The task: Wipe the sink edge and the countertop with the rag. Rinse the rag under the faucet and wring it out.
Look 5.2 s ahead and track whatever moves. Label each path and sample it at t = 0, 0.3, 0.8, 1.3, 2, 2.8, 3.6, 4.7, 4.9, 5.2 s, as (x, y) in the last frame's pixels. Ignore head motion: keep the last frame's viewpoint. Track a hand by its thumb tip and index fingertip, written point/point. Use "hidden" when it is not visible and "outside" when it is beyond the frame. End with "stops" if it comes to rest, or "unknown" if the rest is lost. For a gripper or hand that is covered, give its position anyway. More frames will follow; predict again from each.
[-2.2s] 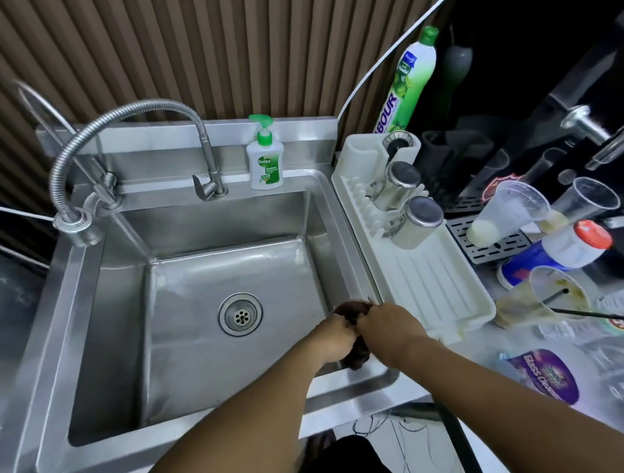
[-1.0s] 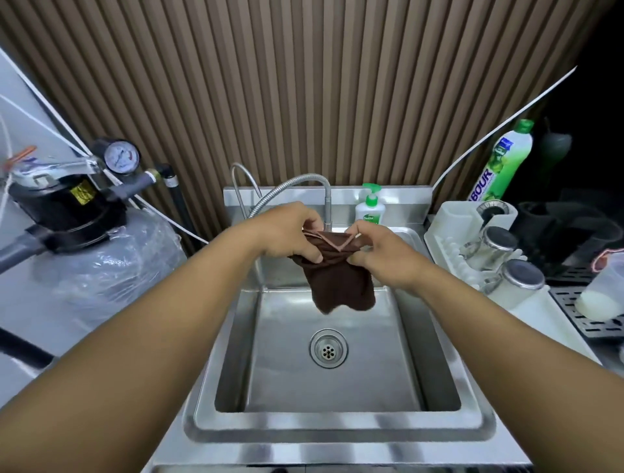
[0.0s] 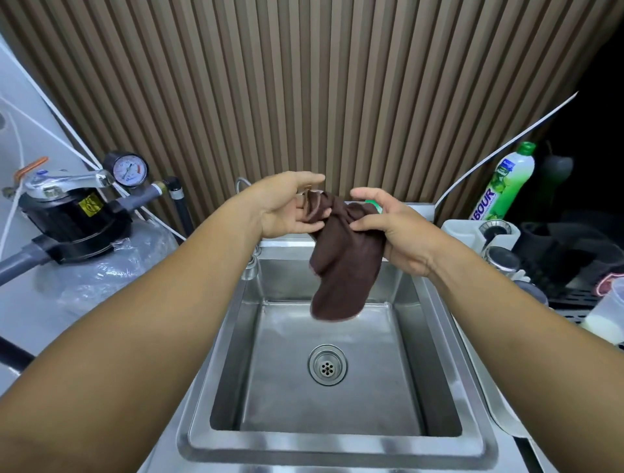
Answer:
dark brown rag: (345, 257) (353, 248) (329, 250) (331, 246) (319, 227) (323, 270) (307, 294) (336, 340) (324, 359) (322, 349)
flexible steel faucet spout: (306, 204) (306, 204) (306, 204) (306, 204) (306, 204) (306, 204) (306, 204) (302, 221) (340, 224) (341, 234)
left hand: (325, 187)/(324, 193) (313, 188)/(314, 193) (345, 201)/(339, 208) (315, 227)/(311, 225) (326, 144)/(321, 148) (311, 227)/(297, 207) (302, 289)/(308, 280) (291, 277)/(276, 293) (333, 287)/(332, 299) (299, 257)/(302, 259)
right hand: (350, 226)/(347, 198) (358, 219)/(349, 218) (344, 207)/(341, 187) (362, 178)/(358, 192) (347, 186)/(316, 210) (340, 211)/(313, 224) (322, 283)/(332, 282) (348, 339)/(337, 325) (341, 351)/(329, 341) (339, 343)/(326, 337)

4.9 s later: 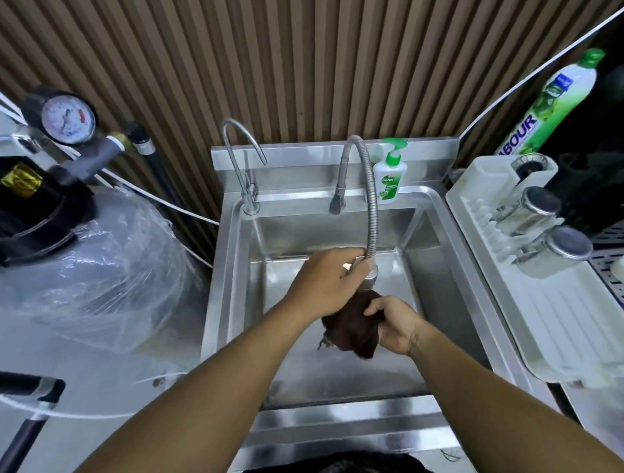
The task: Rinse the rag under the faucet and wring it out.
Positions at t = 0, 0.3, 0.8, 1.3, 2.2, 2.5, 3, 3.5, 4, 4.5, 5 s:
dark brown rag: (352, 327) (348, 316) (355, 318) (349, 316) (341, 313) (342, 315) (345, 327) (346, 317) (343, 309) (342, 316) (341, 325)
flexible steel faucet spout: (369, 177) (366, 190) stops
left hand: (368, 258)/(364, 268) (313, 218)/(315, 218) (326, 195)/(331, 209) (337, 278)/(347, 293) (335, 288)/(337, 285) (334, 283)/(342, 287) (349, 287)/(351, 296) (349, 282)/(349, 290) (336, 280)/(344, 294) (345, 276)/(352, 294) (345, 294)/(343, 299)
right hand: (370, 318)/(353, 306) (367, 310)/(349, 301) (368, 304)/(352, 299) (355, 299)/(341, 292) (353, 283)/(342, 289) (345, 282)/(339, 292) (345, 293)/(343, 298) (343, 284)/(340, 296) (354, 280)/(341, 286) (340, 294)/(333, 298) (342, 305)/(348, 305)

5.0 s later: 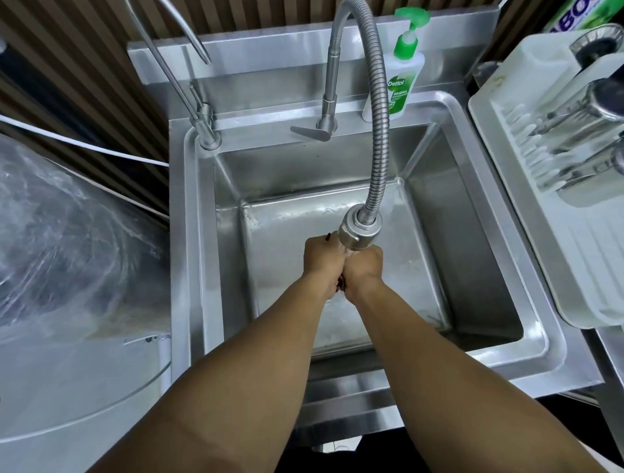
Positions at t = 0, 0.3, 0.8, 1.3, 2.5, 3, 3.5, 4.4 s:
dark brown rag: (341, 282) (340, 281) (338, 288) (342, 280) (342, 288) (341, 279) (350, 270) (349, 286)
left hand: (343, 244)/(341, 251) (335, 236)/(340, 258) (327, 246)/(346, 263) (345, 245)/(351, 252) (342, 248)/(341, 258) (322, 247)/(337, 258) (327, 242)/(349, 246) (340, 244)/(346, 256)
right hand: (340, 258)/(349, 259) (335, 254)/(334, 260) (348, 252)/(330, 264) (350, 248)/(330, 253) (337, 253)/(344, 257) (360, 250)/(341, 259) (359, 245)/(342, 247) (336, 254)/(345, 257)

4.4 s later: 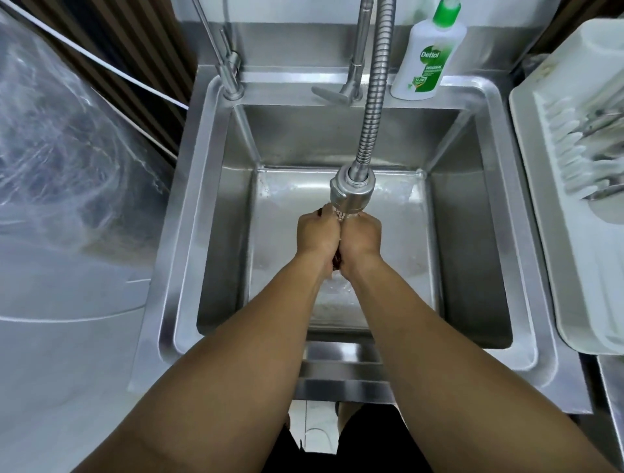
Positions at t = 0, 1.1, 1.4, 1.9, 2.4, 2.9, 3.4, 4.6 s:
dark brown rag: (337, 257) (338, 244) (338, 243) (344, 240) (340, 242) (336, 252) (346, 266) (331, 272)
steel faucet lever handle: (331, 96) (331, 96) (331, 96) (344, 96) (346, 89) stops
left hand: (338, 214)/(340, 225) (334, 201)/(351, 219) (315, 142)/(322, 146) (345, 86)/(333, 77) (323, 217)/(332, 152) (319, 245)/(323, 228) (316, 260)/(318, 261) (312, 275)/(314, 277)
right hand: (332, 223)/(339, 226) (342, 215)/(335, 221) (344, 223)/(337, 218) (357, 225)/(341, 220) (352, 228)/(335, 222) (339, 247)/(323, 243) (359, 229)/(340, 243) (337, 276)/(336, 267)

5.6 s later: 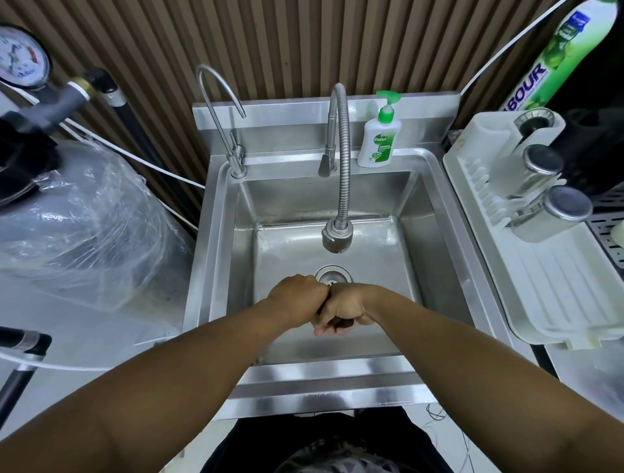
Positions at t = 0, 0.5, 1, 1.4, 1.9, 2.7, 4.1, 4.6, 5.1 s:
dark brown rag: (333, 316) (320, 296) (322, 301) (335, 322) (320, 301) (337, 289) (401, 244) (564, 279) (562, 282)
left hand: (310, 306)/(314, 299) (309, 304)/(307, 307) (314, 311)/(312, 289) (304, 312)/(316, 293) (306, 307)/(305, 307) (340, 297)/(338, 285) (373, 184)/(386, 197) (543, 237)/(536, 246) (548, 247)/(534, 265)
right hand: (316, 331)/(318, 326) (329, 297)/(328, 298) (323, 321)/(324, 303) (307, 330)/(310, 329) (328, 299)/(325, 296) (338, 291)/(331, 284) (443, 209)/(452, 192) outside/(615, 250) (601, 259)/(587, 250)

